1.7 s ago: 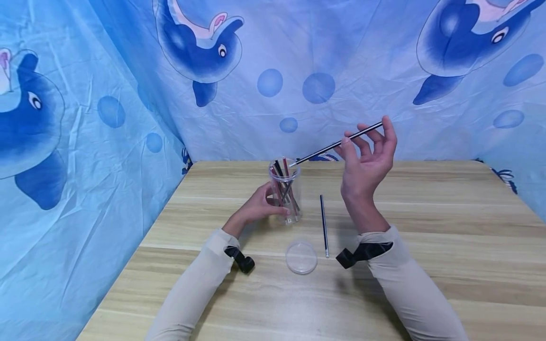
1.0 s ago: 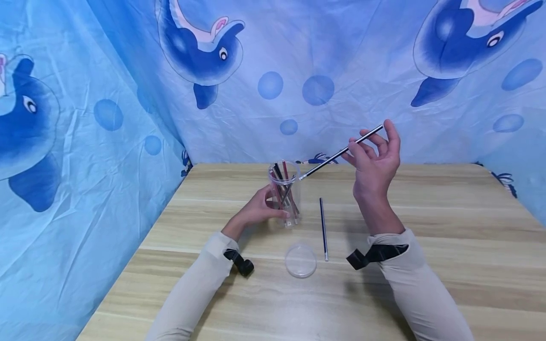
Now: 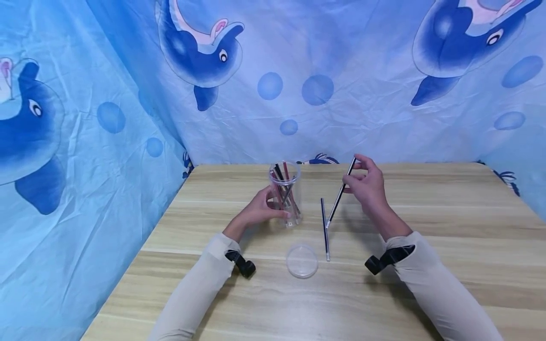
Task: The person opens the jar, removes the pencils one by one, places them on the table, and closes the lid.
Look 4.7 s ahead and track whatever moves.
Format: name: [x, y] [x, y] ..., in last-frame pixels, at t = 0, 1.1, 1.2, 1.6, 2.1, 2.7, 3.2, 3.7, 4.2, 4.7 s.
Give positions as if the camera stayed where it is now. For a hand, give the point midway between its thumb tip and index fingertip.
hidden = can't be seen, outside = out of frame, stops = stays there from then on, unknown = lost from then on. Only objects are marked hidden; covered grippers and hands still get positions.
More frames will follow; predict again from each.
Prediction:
black striped pencil: [340, 193] [346, 217] [341, 218] [345, 222] [337, 225] [337, 223] [335, 224] [336, 226] [330, 214] [330, 214]
right hand: [347, 166] [333, 193] [331, 195] [330, 204] [328, 204] [330, 204] [330, 204] [332, 202] [328, 189] [314, 170]

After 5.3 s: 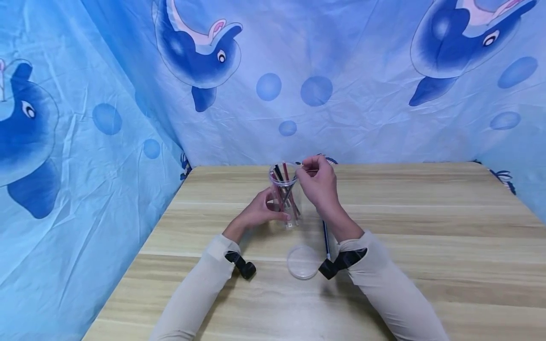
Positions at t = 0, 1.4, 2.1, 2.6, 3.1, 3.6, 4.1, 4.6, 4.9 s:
blue striped pencil: [288, 192] hidden [286, 195] [289, 191] [290, 188] [291, 184] [291, 179] [290, 177] [291, 175]
right hand: [297, 167] [278, 174] [280, 168] [285, 163] [286, 157] [288, 153] [295, 151] [298, 142] [299, 141]

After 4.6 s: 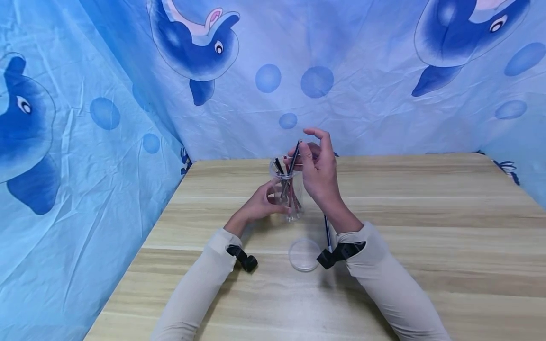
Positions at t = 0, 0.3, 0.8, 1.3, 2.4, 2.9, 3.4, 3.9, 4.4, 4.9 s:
blue striped pencil: [291, 171] [292, 169] [290, 168] [297, 159] [317, 146] [322, 145] [341, 137] [335, 146] [339, 174] [343, 188]
right hand: [298, 135] [300, 134] [293, 139] [303, 135] [337, 122] [342, 122] [369, 111] [359, 111] [341, 134] [333, 152]

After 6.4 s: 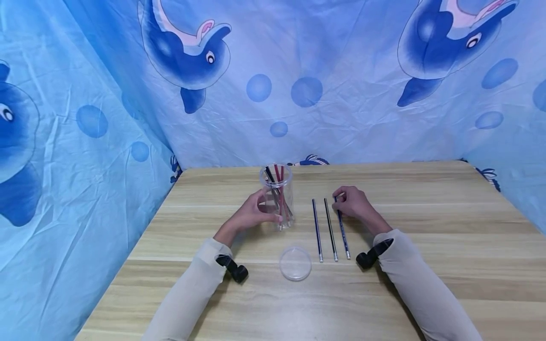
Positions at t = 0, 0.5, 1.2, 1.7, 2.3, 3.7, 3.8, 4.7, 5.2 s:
right hand: [330, 202] [330, 203] [330, 201] [332, 195] [317, 171] [264, 186] [264, 186] [263, 185] [266, 181]

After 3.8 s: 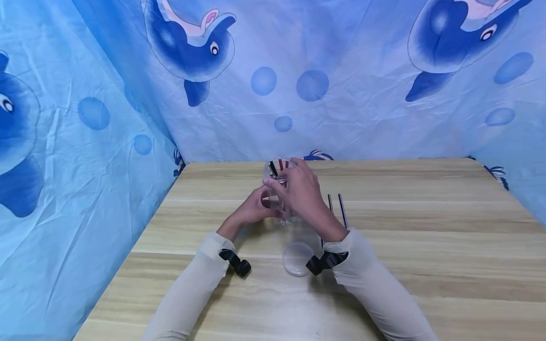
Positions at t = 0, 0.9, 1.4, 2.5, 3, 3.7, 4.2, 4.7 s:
blue striped pencil: hidden [275, 195] [277, 191] [279, 180] [280, 173] [284, 164] [293, 157] [314, 145]
right hand: [266, 181] [265, 180] [268, 175] [268, 159] [282, 143] [289, 139] [301, 132] [333, 120]

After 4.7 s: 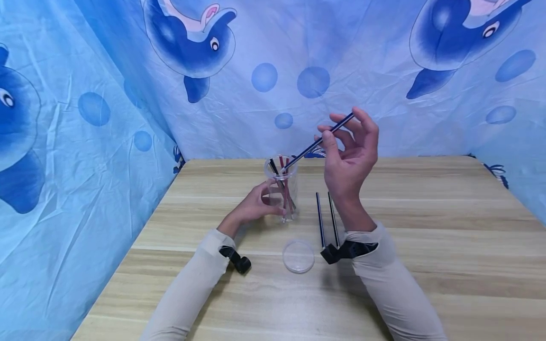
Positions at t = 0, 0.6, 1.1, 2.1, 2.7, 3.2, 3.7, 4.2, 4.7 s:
blue striped pencil: [317, 143] [346, 132] [349, 149] [354, 203] [360, 218] [359, 222] stops
right hand: [336, 119] [370, 106] [362, 115] [342, 171] [346, 189] [345, 196] stops

